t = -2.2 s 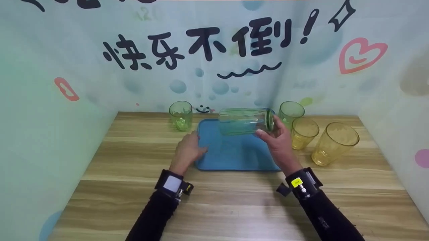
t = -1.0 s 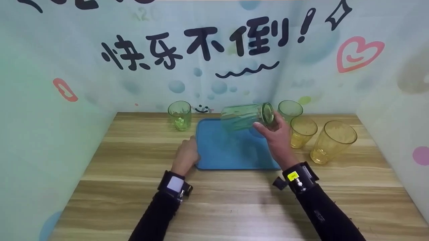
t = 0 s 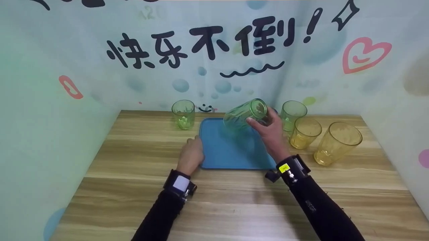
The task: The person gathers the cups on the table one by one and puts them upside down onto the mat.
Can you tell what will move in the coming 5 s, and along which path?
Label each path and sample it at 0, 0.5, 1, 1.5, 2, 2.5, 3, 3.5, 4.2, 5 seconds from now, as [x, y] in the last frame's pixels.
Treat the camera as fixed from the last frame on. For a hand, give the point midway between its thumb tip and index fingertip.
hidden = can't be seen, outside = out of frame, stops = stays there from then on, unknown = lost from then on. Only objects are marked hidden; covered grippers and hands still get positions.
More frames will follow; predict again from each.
right hand: [251, 106] [249, 104] [244, 105] [243, 104] [242, 104] [242, 102] [242, 103] [250, 103] [266, 116] [259, 159]

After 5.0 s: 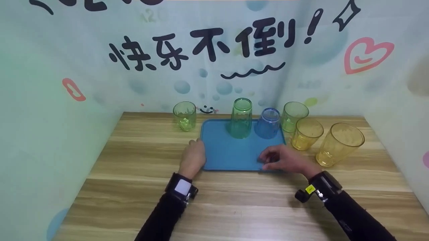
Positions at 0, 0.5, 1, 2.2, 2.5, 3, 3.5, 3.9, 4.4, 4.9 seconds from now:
left hand: [198, 142] [198, 143] [197, 143] [195, 135] [185, 124] [181, 113] [182, 109] [184, 109] unknown

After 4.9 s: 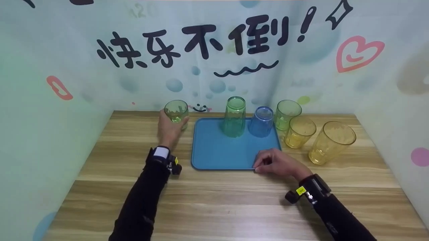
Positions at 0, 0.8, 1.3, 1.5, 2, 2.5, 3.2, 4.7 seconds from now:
short green plastic cup: [177, 114] [177, 108] [177, 105] [177, 104] [179, 100] [182, 98] [188, 96] [204, 106]
left hand: [176, 108] [176, 102] [176, 98] [177, 97] [179, 94] [182, 92] [187, 89] [200, 99]

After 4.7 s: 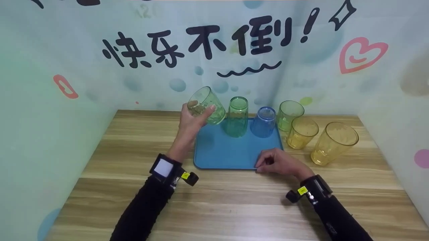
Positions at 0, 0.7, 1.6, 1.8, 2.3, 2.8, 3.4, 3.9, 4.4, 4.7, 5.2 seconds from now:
short green plastic cup: [207, 106] [209, 106] [212, 108] [215, 109] [225, 114] [229, 118] [231, 115] [235, 115] [235, 114] [233, 112] [222, 111]
left hand: [203, 99] [204, 101] [207, 101] [210, 103] [219, 108] [222, 110] [226, 118] [202, 126] [194, 137] stops
right hand: [257, 165] [256, 163] [262, 122] [260, 119] [245, 119] [239, 120] [241, 119] [246, 118] [245, 116] [244, 115] [234, 110]

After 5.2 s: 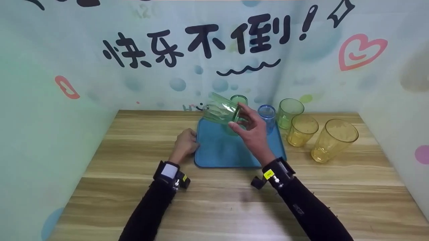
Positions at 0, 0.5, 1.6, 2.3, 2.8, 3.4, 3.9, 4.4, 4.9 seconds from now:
short green plastic cup: [222, 110] [216, 110] [213, 116] [211, 120] stops
right hand: [233, 108] [226, 106] [217, 106] [209, 109] [206, 113] stops

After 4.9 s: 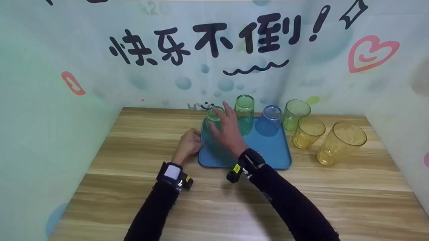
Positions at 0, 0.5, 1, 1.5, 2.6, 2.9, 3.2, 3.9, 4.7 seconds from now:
right hand: [210, 111] [217, 106] [240, 95] [286, 91] [384, 109] [382, 123] [370, 139] [337, 154] [325, 150]

